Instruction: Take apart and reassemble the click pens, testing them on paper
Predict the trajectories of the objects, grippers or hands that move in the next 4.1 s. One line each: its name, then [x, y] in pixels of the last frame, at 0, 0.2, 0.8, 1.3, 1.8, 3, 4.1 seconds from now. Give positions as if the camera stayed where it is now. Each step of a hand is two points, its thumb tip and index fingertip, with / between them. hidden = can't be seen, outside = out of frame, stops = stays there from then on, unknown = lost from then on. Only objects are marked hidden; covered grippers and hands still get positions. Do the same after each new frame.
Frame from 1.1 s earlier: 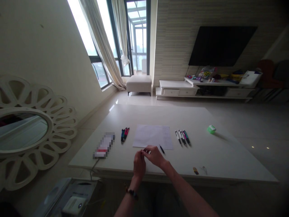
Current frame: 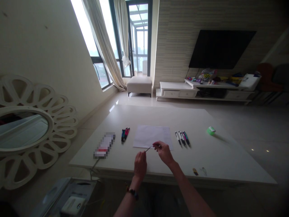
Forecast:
black grip section of pink pen: hidden hidden hidden [161, 146] [155, 145] [152, 153] [152, 153]
right hand: [155, 146]/[153, 146] [155, 147]/[152, 146] [151, 152]/[149, 146] [159, 144]/[161, 147] [157, 143]/[156, 145] [153, 151]/[154, 157] [154, 150]/[156, 158]

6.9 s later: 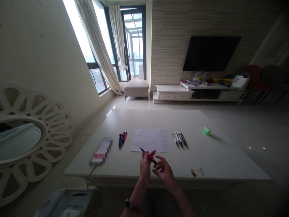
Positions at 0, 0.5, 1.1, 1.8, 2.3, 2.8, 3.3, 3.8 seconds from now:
pink click pen: [150, 157] [171, 145] [167, 125] [164, 124] [167, 126] [166, 126] [168, 125] [171, 131]
black grip section of pink pen: [143, 151] [168, 151] [165, 131] [160, 125] hidden hidden hidden hidden
left hand: [147, 152]/[149, 153] [146, 154]/[148, 152] [135, 152]/[137, 146] stops
right hand: [154, 169]/[156, 159] [178, 137]/[176, 140] [173, 121]/[172, 125] [161, 124]/[160, 126] [164, 129]/[162, 131] [163, 130]/[162, 132] [165, 127]/[164, 126] [170, 136]/[172, 130]

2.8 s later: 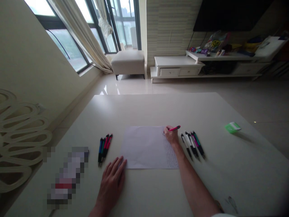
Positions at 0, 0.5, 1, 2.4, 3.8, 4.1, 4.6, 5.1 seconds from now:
pink click pen: [173, 130] [177, 129] [183, 142] [191, 153] stops
blue click pen: [101, 148] [101, 148] [101, 148] hidden [154, 177] stops
right hand: [166, 129]/[165, 133] [169, 126]/[167, 125] [179, 143]/[181, 132] [198, 193]/[192, 185] [160, 181]/[164, 193] [160, 177]/[162, 191] [159, 180]/[159, 188] [160, 187]/[161, 185]

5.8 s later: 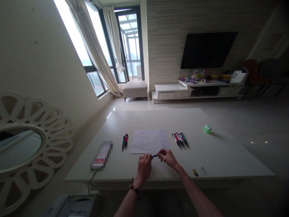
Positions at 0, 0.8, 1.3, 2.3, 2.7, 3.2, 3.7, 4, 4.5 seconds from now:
right hand: [157, 154]/[158, 154] [157, 153]/[158, 154] [157, 153]/[158, 153] [157, 153]/[158, 154] [157, 151]/[159, 149] [157, 151]/[158, 150] stops

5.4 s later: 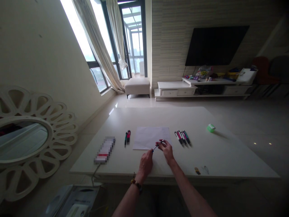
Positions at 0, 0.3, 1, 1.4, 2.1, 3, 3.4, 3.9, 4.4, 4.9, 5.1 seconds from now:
blue click pen: [152, 151] [151, 151] [148, 150] [149, 150] [149, 151] [149, 152] [148, 152] [150, 145] [153, 149] stops
black grip section of blue pen: [160, 143] [159, 142] [164, 147] hidden hidden hidden [163, 149] stops
left hand: [151, 155]/[153, 151] [151, 154]/[152, 148] [148, 151]/[150, 150] [150, 152]/[152, 152] [150, 153]/[153, 153] [151, 153]/[151, 151] [150, 153]/[150, 152] [152, 142]/[152, 143] [128, 153]/[128, 157] [147, 151]/[145, 152] [154, 149]/[152, 150]
right hand: [159, 143]/[159, 140] [156, 142]/[157, 140] [163, 148]/[163, 143] [157, 147]/[156, 148] [162, 145]/[162, 147] [158, 144]/[158, 146] [172, 147]/[170, 149] [177, 150]/[176, 152] [179, 150]/[177, 151] [178, 150]/[176, 152] [172, 153]/[171, 156]

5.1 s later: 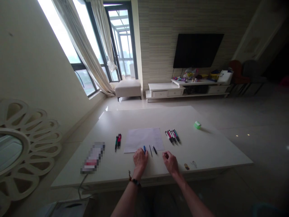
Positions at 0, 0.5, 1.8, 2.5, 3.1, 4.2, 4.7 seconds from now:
blue click pen: [145, 149] [138, 153] [139, 156] stops
thin ink refill: [150, 151] [148, 150] [141, 152] stops
left hand: [146, 151]/[143, 152] [139, 156]/[139, 152] stops
right hand: [163, 153]/[162, 156] [149, 154]/[149, 154] [149, 150]/[148, 147] [153, 150]/[152, 149] [147, 154]/[146, 153] [154, 150]/[153, 149] [150, 149]/[150, 150]

